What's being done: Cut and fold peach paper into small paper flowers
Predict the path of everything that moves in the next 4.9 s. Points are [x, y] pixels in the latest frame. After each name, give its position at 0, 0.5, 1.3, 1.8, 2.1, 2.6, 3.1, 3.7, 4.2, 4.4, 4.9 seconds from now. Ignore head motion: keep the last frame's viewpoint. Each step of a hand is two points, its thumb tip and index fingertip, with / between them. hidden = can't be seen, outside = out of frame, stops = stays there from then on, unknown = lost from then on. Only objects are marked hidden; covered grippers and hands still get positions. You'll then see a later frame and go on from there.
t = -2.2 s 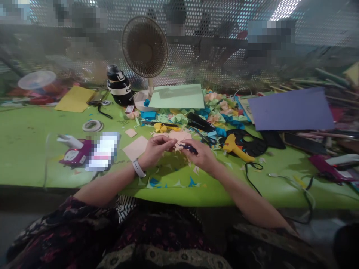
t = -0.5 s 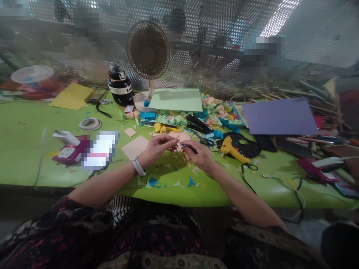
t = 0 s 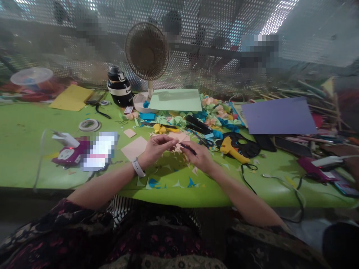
dark blue pen: [188, 148] [186, 149] [186, 148] [196, 142] [193, 152] [197, 144] [197, 143] [197, 143] [194, 147] stops
left hand: [178, 142]/[175, 143] [179, 142]/[176, 145] [174, 137]/[172, 140] [177, 145]/[174, 148] [179, 151]/[175, 154] [185, 151]/[184, 152] [183, 147]/[182, 149] [181, 147]/[181, 149] [178, 141]/[179, 140] [179, 143]/[180, 142] [180, 146]/[180, 146]
right hand: [181, 150]/[177, 145] [180, 151]/[177, 147] [182, 148]/[180, 151] [191, 143]/[188, 142] [182, 157]/[182, 157] [186, 143]/[182, 142] [186, 142]/[183, 141] [186, 142]/[185, 142] [186, 142]/[184, 151] [184, 144]/[184, 153] [184, 146]/[186, 155]

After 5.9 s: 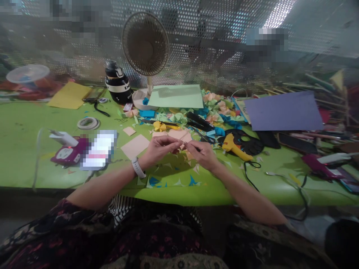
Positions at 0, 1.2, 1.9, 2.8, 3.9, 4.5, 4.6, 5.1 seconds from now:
right hand: [185, 145]/[186, 153] [184, 149]/[190, 159] [183, 145]/[177, 143] [184, 148]/[178, 147] [181, 149]/[177, 146] [182, 147]/[176, 144] stops

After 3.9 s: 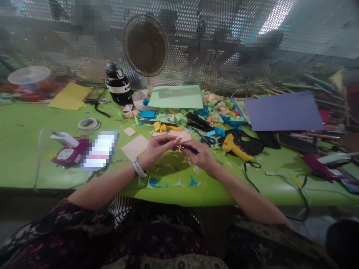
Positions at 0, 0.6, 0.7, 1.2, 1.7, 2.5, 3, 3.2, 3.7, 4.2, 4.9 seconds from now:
right hand: [181, 149]/[177, 146] [182, 148]/[177, 144] [183, 147]/[177, 144] [184, 146]/[177, 143] [183, 146]/[177, 144] [183, 146]/[177, 147] [184, 145]/[179, 149] [184, 145]/[180, 150] [183, 148]/[180, 155] [182, 148]/[177, 143] [183, 147]/[179, 146]

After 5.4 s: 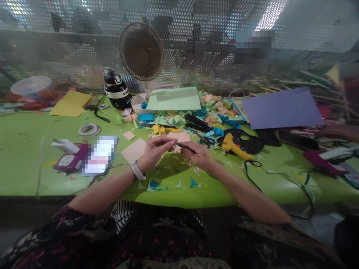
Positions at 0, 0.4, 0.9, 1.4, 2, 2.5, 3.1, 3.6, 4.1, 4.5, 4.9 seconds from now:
right hand: [181, 150]/[175, 146] [181, 150]/[175, 144] [182, 149]/[175, 145] [180, 150]/[177, 143] [180, 151]/[176, 147] [180, 151]/[174, 147] [182, 149]/[175, 147] [183, 148]/[179, 147] [181, 150]/[178, 147] [182, 149]/[178, 150] [183, 148]/[179, 152]

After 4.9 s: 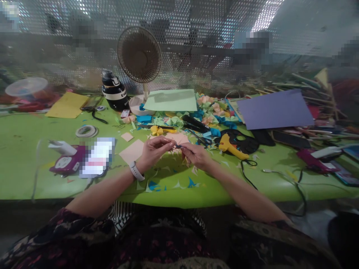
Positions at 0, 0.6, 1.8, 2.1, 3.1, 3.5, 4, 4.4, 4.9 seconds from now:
dark blue pen: [185, 148] [185, 147] [185, 150] [186, 151] [192, 147] hidden hidden hidden [196, 156]
small peach paper flower: [176, 148] [167, 141] [176, 148] [177, 148] [176, 153] [174, 154] hidden hidden hidden
folded peach paper petal piece: hidden hidden hidden hidden hidden [186, 154] [184, 154] [184, 156] [178, 148]
left hand: [175, 145]/[172, 144] [169, 136]/[164, 140] [176, 151]/[176, 151] [177, 154]/[177, 153] [175, 157]/[174, 157] [174, 159]/[173, 158] [178, 155]/[181, 148] [179, 157]/[177, 155] [178, 152]/[171, 151]
right hand: [180, 149]/[177, 153] [181, 150]/[178, 148] [181, 151]/[176, 148] [180, 153]/[176, 152] [186, 149]/[182, 145] [192, 154]/[192, 154] [190, 154]/[188, 154] [187, 156]/[185, 154] [230, 150]/[229, 146]

